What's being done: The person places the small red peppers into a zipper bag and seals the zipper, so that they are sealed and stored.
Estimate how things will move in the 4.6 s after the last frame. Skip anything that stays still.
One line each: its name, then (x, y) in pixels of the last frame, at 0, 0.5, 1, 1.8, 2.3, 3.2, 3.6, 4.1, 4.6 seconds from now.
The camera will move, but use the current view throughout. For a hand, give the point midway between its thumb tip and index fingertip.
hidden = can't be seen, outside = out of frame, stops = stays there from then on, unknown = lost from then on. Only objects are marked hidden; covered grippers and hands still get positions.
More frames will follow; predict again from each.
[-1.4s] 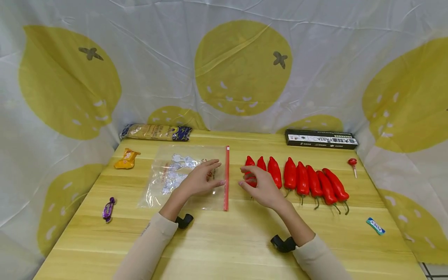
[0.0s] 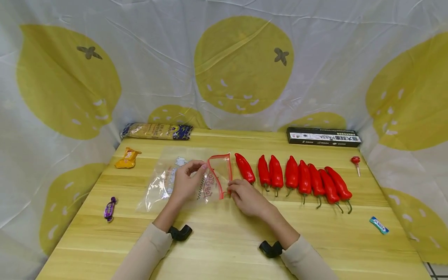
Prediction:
red pepper: (245, 169) (245, 169) (249, 166) (241, 168) (221, 180) (217, 180) (191, 183) stops
left hand: (202, 166) (202, 161) (203, 161) (207, 164) (212, 167) stops
right hand: (224, 193) (232, 182) (245, 171) (243, 172) (225, 178) (238, 176) (227, 169) (255, 171) (259, 175)

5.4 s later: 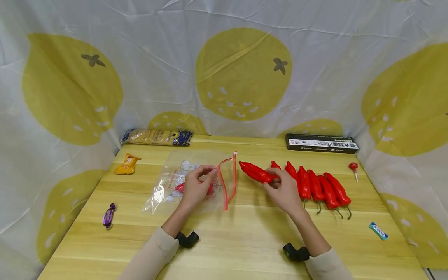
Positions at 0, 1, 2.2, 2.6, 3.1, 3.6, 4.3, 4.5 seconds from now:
red pepper: (256, 173) (222, 179) (208, 178) (193, 177) stops
red pepper: (278, 173) (278, 173) (278, 173) (278, 173) (278, 173) (278, 177) (271, 178) (266, 174)
right hand: (260, 178) (227, 178) (237, 174) (230, 171) (267, 176) (277, 181) (271, 184) (268, 182)

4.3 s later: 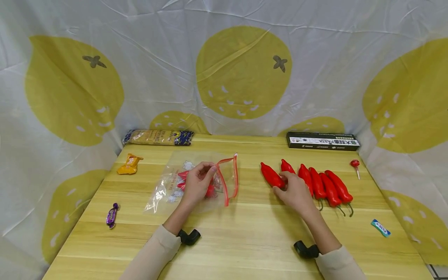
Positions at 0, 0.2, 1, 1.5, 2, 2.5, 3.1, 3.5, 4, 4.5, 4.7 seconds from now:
red pepper: (272, 176) (267, 172) (226, 173) (218, 175) (218, 175) (207, 171) (198, 167) stops
red pepper: (289, 172) (289, 172) (289, 172) (289, 172) (289, 172) (289, 172) (289, 172) (289, 172) (289, 175) (273, 173) (255, 177)
right hand: (272, 182) (269, 181) (232, 175) (229, 171) (242, 179) (237, 168) (247, 175) (281, 177) (288, 183) (278, 181) (264, 183)

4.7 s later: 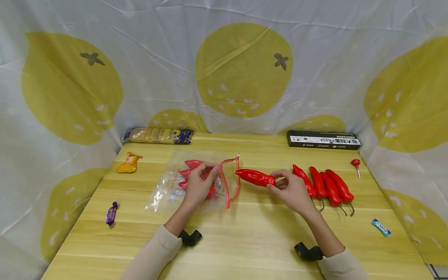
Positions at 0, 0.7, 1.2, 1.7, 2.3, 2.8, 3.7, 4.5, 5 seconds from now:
red pepper: (255, 177) (220, 180) (215, 183) (173, 205) stops
red pepper: (304, 180) (304, 180) (304, 180) (304, 180) (304, 180) (304, 180) (304, 182) (275, 179) (231, 178)
right hand: (264, 183) (229, 177) (236, 171) (246, 178) (232, 172) (266, 176) (302, 186) (276, 183) (237, 180)

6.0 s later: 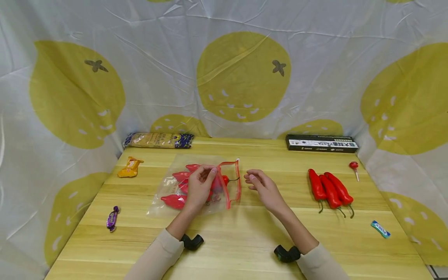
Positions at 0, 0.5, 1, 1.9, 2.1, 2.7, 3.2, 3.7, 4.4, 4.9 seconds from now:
red pepper: (317, 185) (317, 185) (317, 185) (317, 185) (318, 184) (302, 185) (266, 179) (226, 180) (217, 175) (217, 175)
right hand: (243, 174) (238, 175) (232, 176) (310, 184) (314, 188) (300, 192) (272, 185) (235, 181) (237, 179) (244, 178)

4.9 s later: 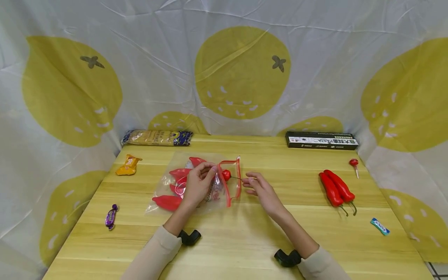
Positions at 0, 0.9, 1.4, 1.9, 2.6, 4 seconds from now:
red pepper: (330, 190) (330, 190) (330, 190) (325, 191) (276, 179) (212, 182)
right hand: (243, 176) (247, 174) (315, 185) (328, 196) (281, 185) (237, 176)

